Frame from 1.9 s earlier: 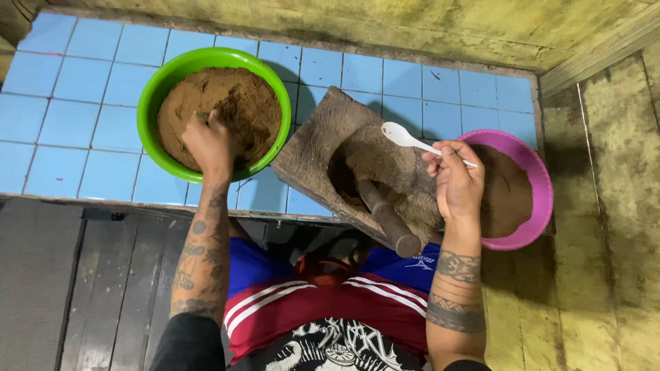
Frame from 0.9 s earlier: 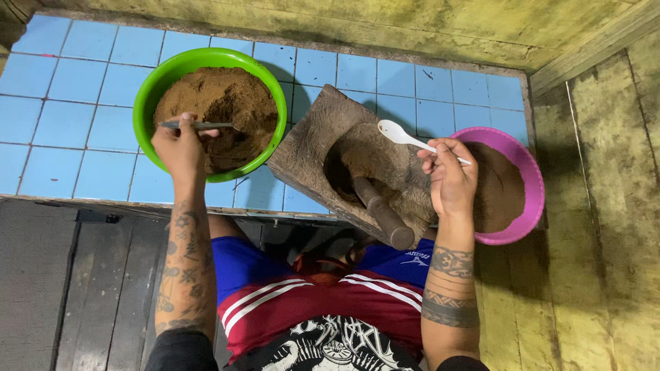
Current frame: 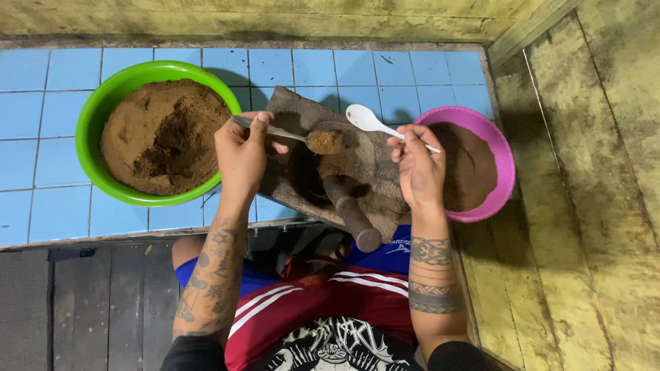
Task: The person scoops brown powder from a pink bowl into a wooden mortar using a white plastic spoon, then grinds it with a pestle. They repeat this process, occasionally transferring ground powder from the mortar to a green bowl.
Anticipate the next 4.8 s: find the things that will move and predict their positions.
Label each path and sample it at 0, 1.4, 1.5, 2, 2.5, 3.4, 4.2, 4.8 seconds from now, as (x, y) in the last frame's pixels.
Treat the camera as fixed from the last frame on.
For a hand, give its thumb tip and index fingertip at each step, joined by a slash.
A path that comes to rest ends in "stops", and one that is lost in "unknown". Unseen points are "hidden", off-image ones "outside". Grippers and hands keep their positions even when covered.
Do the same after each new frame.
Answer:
white plastic spoon: (388, 130) (359, 151) (359, 149) (356, 152) (361, 149) (359, 156) stops
right hand: (408, 133)/(401, 129) (374, 154)/(368, 147) (375, 154)/(369, 147) (368, 156)/(367, 147) (374, 152)/(373, 144) (368, 157)/(367, 149) stops

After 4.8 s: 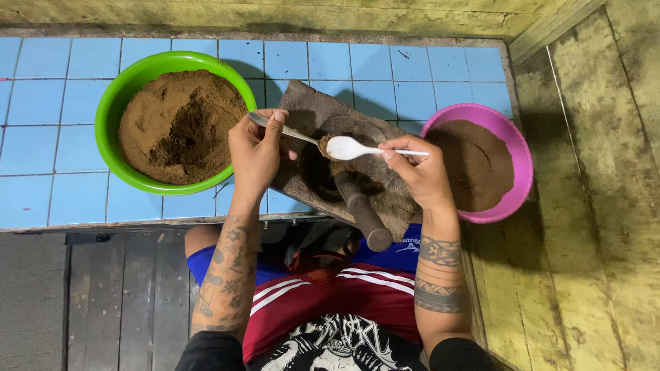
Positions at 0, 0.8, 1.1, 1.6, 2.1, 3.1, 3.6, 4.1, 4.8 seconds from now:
metal spoon: (299, 135) (302, 137) (302, 136) (305, 134) (307, 131) (298, 123) (165, 145) (200, 131) (194, 150)
left hand: (278, 116)/(285, 116) (282, 116)/(289, 116) (282, 116)/(289, 116) (284, 116)/(292, 116) (287, 122)/(296, 119) (271, 120)/(282, 117) (130, 137)/(138, 141) (185, 117)/(189, 126) (181, 144)/(187, 147)

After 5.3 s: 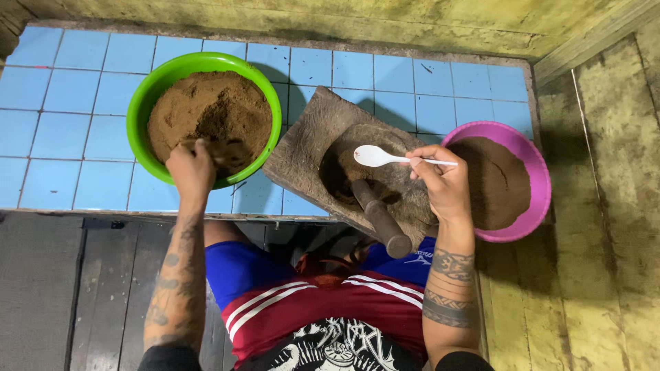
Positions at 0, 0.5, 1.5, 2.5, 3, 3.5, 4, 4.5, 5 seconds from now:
metal spoon: (214, 144) (213, 139) (219, 108) (329, 138) stops
left hand: (204, 141)/(206, 156) (198, 129)/(212, 132) (191, 97)/(206, 101) (310, 120)/(321, 128) (312, 120)/(322, 131) (313, 121)/(322, 131) (312, 122)/(323, 132) stops
right hand: (411, 160)/(411, 153) (411, 159)/(410, 152) (413, 157)/(412, 151) (424, 154)/(418, 147) (421, 154)/(414, 148) (418, 154)/(411, 148) (413, 157)/(408, 151) (409, 159)/(404, 154) (418, 155)/(412, 151)

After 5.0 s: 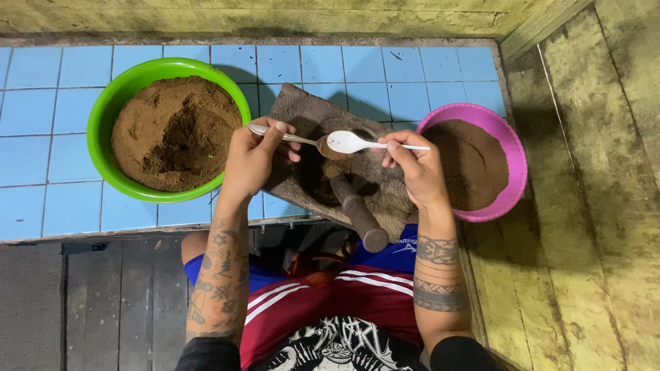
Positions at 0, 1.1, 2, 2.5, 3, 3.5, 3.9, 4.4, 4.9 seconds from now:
metal spoon: (300, 139) (310, 138) (283, 110) (138, 154) (162, 161) (183, 151) (176, 151) (164, 147) (192, 127)
left hand: (282, 124)/(293, 133) (296, 141)/(304, 136) (251, 119)/(261, 110) (115, 151)/(119, 145) (153, 160)/(159, 163) (168, 141)/(173, 148) (155, 147)/(162, 146) (141, 142)/(149, 140) (169, 116)/(177, 115)
right hand: (390, 144)/(384, 140) (379, 151)/(371, 150) (395, 137)/(384, 137) (394, 137)/(387, 135) stops

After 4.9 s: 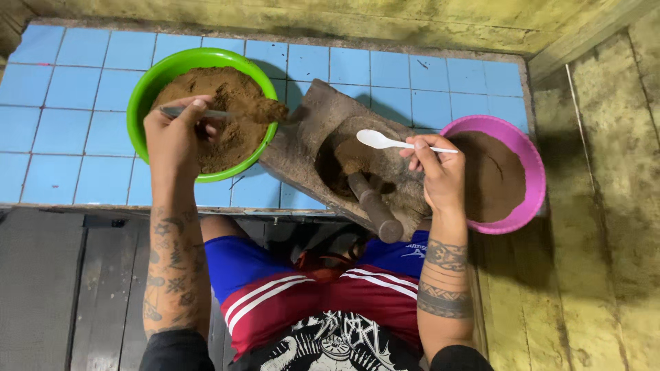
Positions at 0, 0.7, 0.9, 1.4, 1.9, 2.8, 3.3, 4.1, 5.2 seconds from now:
white plastic spoon: (402, 144) (401, 141) (402, 142) (401, 146) (396, 149) stops
metal spoon: (223, 114) (327, 130) (327, 129) (325, 130) stops
left hand: (204, 103)/(211, 102) (312, 116)/(320, 116) stops
right hand: (418, 141)/(410, 139) (424, 145)/(413, 139) (426, 146)/(414, 139) (423, 148)/(412, 143) (412, 150)/(405, 146) (409, 150)/(402, 145) (409, 147)/(402, 143) (404, 155)/(398, 151) (407, 152)/(403, 146)

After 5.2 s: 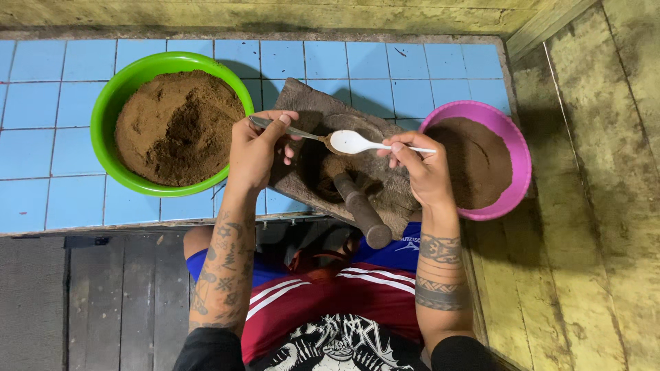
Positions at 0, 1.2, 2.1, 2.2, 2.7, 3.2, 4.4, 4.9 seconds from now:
white plastic spoon: (376, 145) (381, 141) (377, 144) (386, 137) (377, 143) (384, 141) (394, 136) (395, 136)
metal spoon: (305, 134) (306, 134) (308, 132) (311, 129) (313, 133) (302, 127) (186, 138) (181, 140)
left hand: (288, 118)/(295, 117) (289, 120)/(297, 118) (290, 121)/(298, 118) (294, 126)/(301, 123) (300, 136)/(307, 130) (283, 122)/(292, 118) (179, 132)/(186, 131) (157, 136)/(162, 133)
right hand: (391, 146)/(386, 140) (398, 142)/(388, 138) (391, 144)/(385, 141) (402, 140)/(393, 135) (390, 148)/(385, 139) (400, 141)/(393, 136) (409, 139)/(404, 134) (411, 140)/(407, 134)

